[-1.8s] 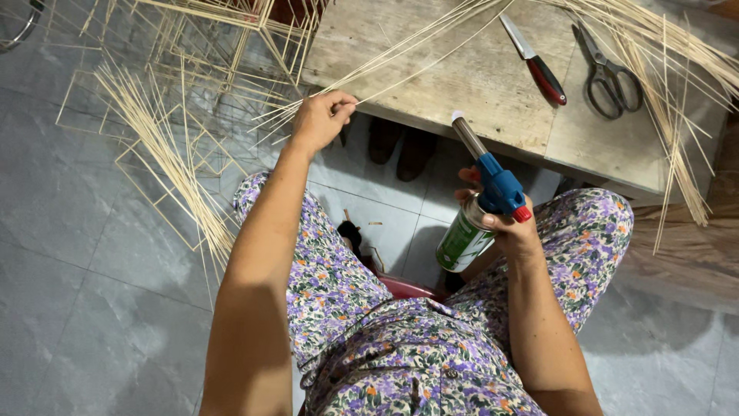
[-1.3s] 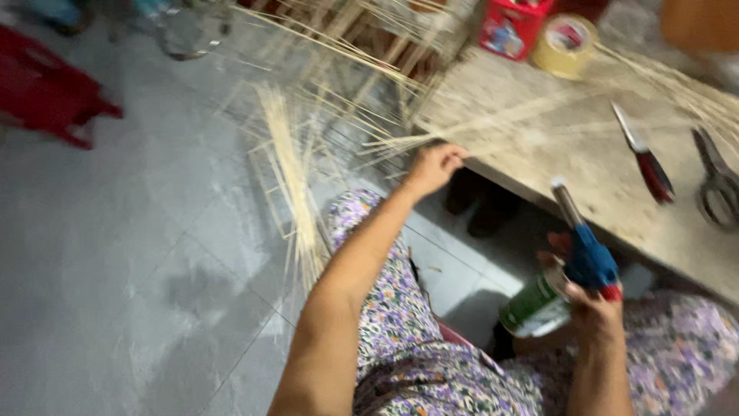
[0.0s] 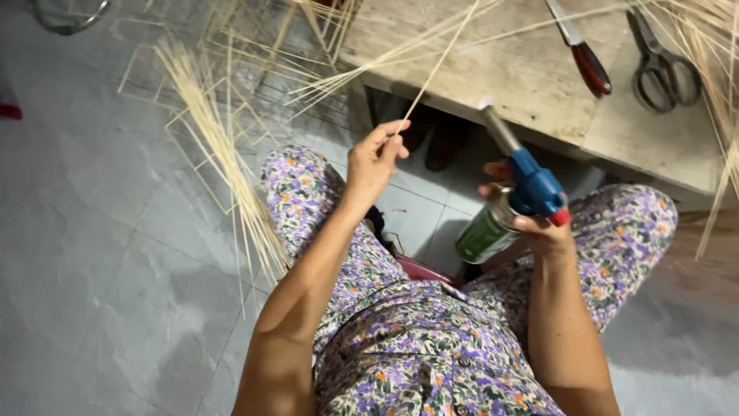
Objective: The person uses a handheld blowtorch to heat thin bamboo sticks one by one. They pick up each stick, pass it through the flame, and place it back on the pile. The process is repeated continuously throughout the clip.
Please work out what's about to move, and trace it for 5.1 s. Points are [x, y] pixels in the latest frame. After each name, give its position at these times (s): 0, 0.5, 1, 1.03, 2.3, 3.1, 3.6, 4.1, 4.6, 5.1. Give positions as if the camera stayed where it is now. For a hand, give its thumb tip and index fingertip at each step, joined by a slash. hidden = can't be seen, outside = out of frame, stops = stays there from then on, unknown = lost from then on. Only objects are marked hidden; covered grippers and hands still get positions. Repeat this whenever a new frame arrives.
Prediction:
blue blowtorch on green gas canister: [515, 202] [488, 206] [499, 204] [496, 206] [491, 197] [490, 200] [480, 207] [513, 191] [501, 189] [504, 197]
single thin bamboo stick: [460, 31] [485, 62] [483, 73] [480, 73] [493, 112] [457, 107] [444, 97] [468, 127] [521, 156] [502, 113]
left hand: [399, 139]/[405, 124] [407, 151]/[414, 141] [408, 160]/[417, 148] [408, 160]/[417, 148] [432, 200]/[442, 190] [398, 178]/[407, 166] [397, 165]/[405, 160] [394, 204]/[403, 199] [407, 225]/[410, 207] [420, 174]/[428, 171]
right hand: [517, 224]/[510, 163] [488, 232]/[473, 181] [498, 229]/[485, 175] [496, 232]/[481, 178] [493, 221]/[481, 172] [492, 227]/[475, 173] [482, 238]/[462, 184] [514, 216]/[507, 151] [497, 214]/[491, 155] [501, 221]/[492, 166]

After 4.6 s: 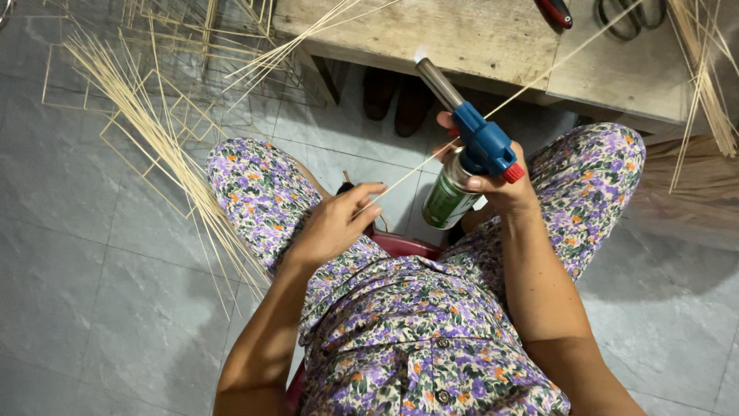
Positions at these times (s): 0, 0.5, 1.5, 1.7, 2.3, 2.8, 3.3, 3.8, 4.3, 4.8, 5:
blue blowtorch on green gas canister: [471, 156] [475, 164] [490, 155] [486, 158] [494, 152] [475, 161] [469, 169] [491, 154] [505, 147] [464, 164] [447, 171]
single thin bamboo stick: [491, 113] [464, 68] [420, 68] [423, 69] [482, 139] [481, 91] [421, 65] [417, 74] [411, 85] [441, 132] [422, 142]
left hand: [379, 207]/[381, 187] [384, 151]/[393, 145] [337, 167]/[347, 159] [332, 176]/[342, 168] [337, 217]/[349, 209] [388, 159]/[398, 154] [341, 154]/[352, 150] [329, 172]/[339, 166] [321, 187]/[333, 182] [359, 205]/[366, 191] [380, 180]/[387, 168]
right hand: [469, 185]/[458, 119] [474, 192]/[459, 130] [492, 184]/[482, 118] [488, 187]/[478, 119] [496, 176]/[487, 101] [479, 189]/[463, 123] [474, 203]/[449, 142] [496, 182]/[484, 112] [506, 176]/[498, 102] [464, 198]/[445, 133] [447, 207]/[426, 142]

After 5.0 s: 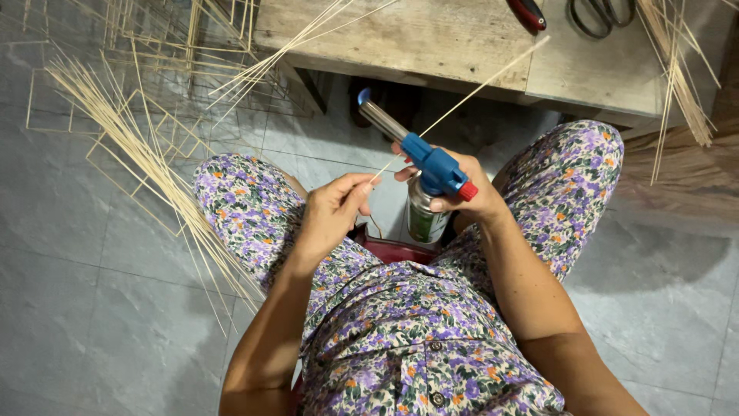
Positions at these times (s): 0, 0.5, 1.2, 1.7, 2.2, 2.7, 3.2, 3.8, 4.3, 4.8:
blue blowtorch on green gas canister: [432, 177] [458, 173] [484, 150] [480, 154] [485, 149] [480, 149] [476, 133] [471, 136] [467, 146] [465, 143]
single thin bamboo stick: [406, 149] [357, 117] [337, 163] [331, 166] [104, 179] [151, 160] hidden hidden hidden hidden
small bunch of thin bamboo sticks: [307, 34] [307, 34] [307, 34] [307, 34] [307, 34] [307, 34] [307, 34] [307, 34] outside outside
left hand: [367, 188]/[375, 176] [319, 178]/[330, 170] [315, 196]/[325, 187] [309, 197]/[321, 190] [118, 193]/[113, 176] [164, 160]/[154, 152] [200, 55]/[193, 46] [252, 48]/[248, 31] [280, 63]/[271, 48] [290, 55]/[283, 49]
right hand: [434, 212]/[410, 149] [461, 202]/[442, 139] [486, 179]/[481, 105] [482, 181]/[475, 108] [486, 174]/[477, 109] [480, 172]/[477, 116] [471, 151]/[474, 106] [470, 165]/[466, 106] [469, 167]/[458, 107] [461, 160]/[453, 103]

